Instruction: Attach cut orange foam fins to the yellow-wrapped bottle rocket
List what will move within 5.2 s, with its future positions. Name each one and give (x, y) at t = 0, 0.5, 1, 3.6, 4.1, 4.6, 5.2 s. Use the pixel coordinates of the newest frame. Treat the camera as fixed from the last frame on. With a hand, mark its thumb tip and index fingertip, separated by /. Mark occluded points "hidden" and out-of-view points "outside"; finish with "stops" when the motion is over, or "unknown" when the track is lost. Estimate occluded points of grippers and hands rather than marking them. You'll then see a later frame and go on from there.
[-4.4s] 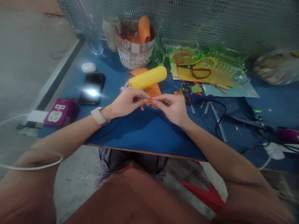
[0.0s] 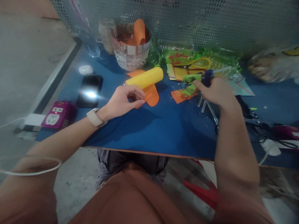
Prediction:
blue hot glue gun: (202, 78) (199, 75) hidden (184, 79) (186, 79) stops
right hand: (193, 83)/(200, 91) (187, 85)/(189, 83) unknown

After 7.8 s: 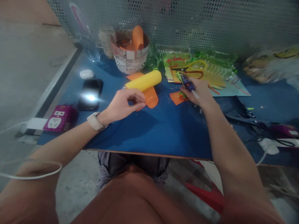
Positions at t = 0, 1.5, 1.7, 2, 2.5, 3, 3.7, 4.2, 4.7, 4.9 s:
narrow folded orange strip: (145, 103) (143, 102) (140, 99) (137, 93) (140, 97) (139, 98) stops
blue hot glue gun: hidden outside (245, 138) (176, 89) (163, 105) (161, 105) (161, 104) (163, 101) (165, 99) (165, 98)
left hand: (146, 104)/(145, 102) (144, 103)/(143, 99) (142, 99)/(140, 94) (139, 93)/(136, 89) (142, 95)/(138, 93) (141, 96)/(139, 93) (142, 98)/(139, 94) (143, 98)/(139, 95) stops

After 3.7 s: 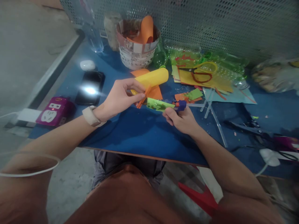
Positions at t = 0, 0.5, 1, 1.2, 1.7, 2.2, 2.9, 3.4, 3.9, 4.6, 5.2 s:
narrow folded orange strip: (143, 98) (143, 98) (144, 99) (144, 99) (144, 100) (146, 100) (146, 100) (152, 103) (153, 104) (156, 104) (157, 103)
blue hot glue gun: (167, 106) (170, 103) (173, 100) (173, 99) (175, 97) (188, 87) (192, 99) (199, 103) stops
left hand: (146, 96)/(143, 93) (147, 97)/(143, 93) (147, 98)/(144, 94) (148, 98)/(144, 95) (148, 99)/(145, 95) (149, 101)/(147, 96) (151, 102)/(151, 100) (153, 105)/(155, 102) (157, 107)/(154, 97) (156, 109)/(156, 96) (153, 107)/(159, 97)
right hand: (164, 106)/(169, 120) (167, 103)/(171, 117) (169, 100)/(173, 113) (170, 99)/(173, 111) (172, 96)/(175, 112) (179, 93)/(184, 98) (196, 105)/(193, 96) (142, 123)/(155, 111) (158, 111)/(160, 109) (160, 106)/(162, 103) (162, 104)/(161, 103)

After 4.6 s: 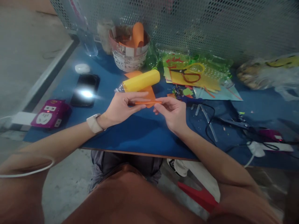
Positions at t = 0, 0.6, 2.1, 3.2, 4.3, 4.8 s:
narrow folded orange strip: (149, 103) (149, 102) (147, 111) (150, 108) stops
left hand: (149, 108)/(148, 96) (146, 106)/(151, 96) (153, 107)/(148, 119) (149, 109)/(145, 114) stops
right hand: (152, 104)/(154, 102) (154, 103)/(154, 102) (149, 112)/(151, 109) (148, 107)/(149, 108) (155, 102)/(154, 105) (156, 101)/(154, 104)

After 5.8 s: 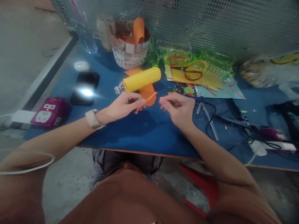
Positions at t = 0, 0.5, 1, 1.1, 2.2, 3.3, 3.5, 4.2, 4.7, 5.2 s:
left hand: (151, 101)/(144, 110) (151, 100)/(144, 109) (150, 100)/(139, 109) (150, 99)/(140, 109) (149, 102)/(143, 109) (149, 103)/(143, 110) (148, 103)/(143, 110) (148, 106)/(142, 112) (144, 110)/(143, 110) (142, 103)/(143, 104)
right hand: (158, 99)/(159, 102) (158, 98)/(153, 102) (154, 103)/(158, 106) (170, 89)/(167, 96) (189, 76)/(194, 82) (178, 90)/(172, 99) (171, 94)/(172, 108) (154, 106)/(151, 96) (153, 106)/(148, 107) (154, 104)/(152, 104)

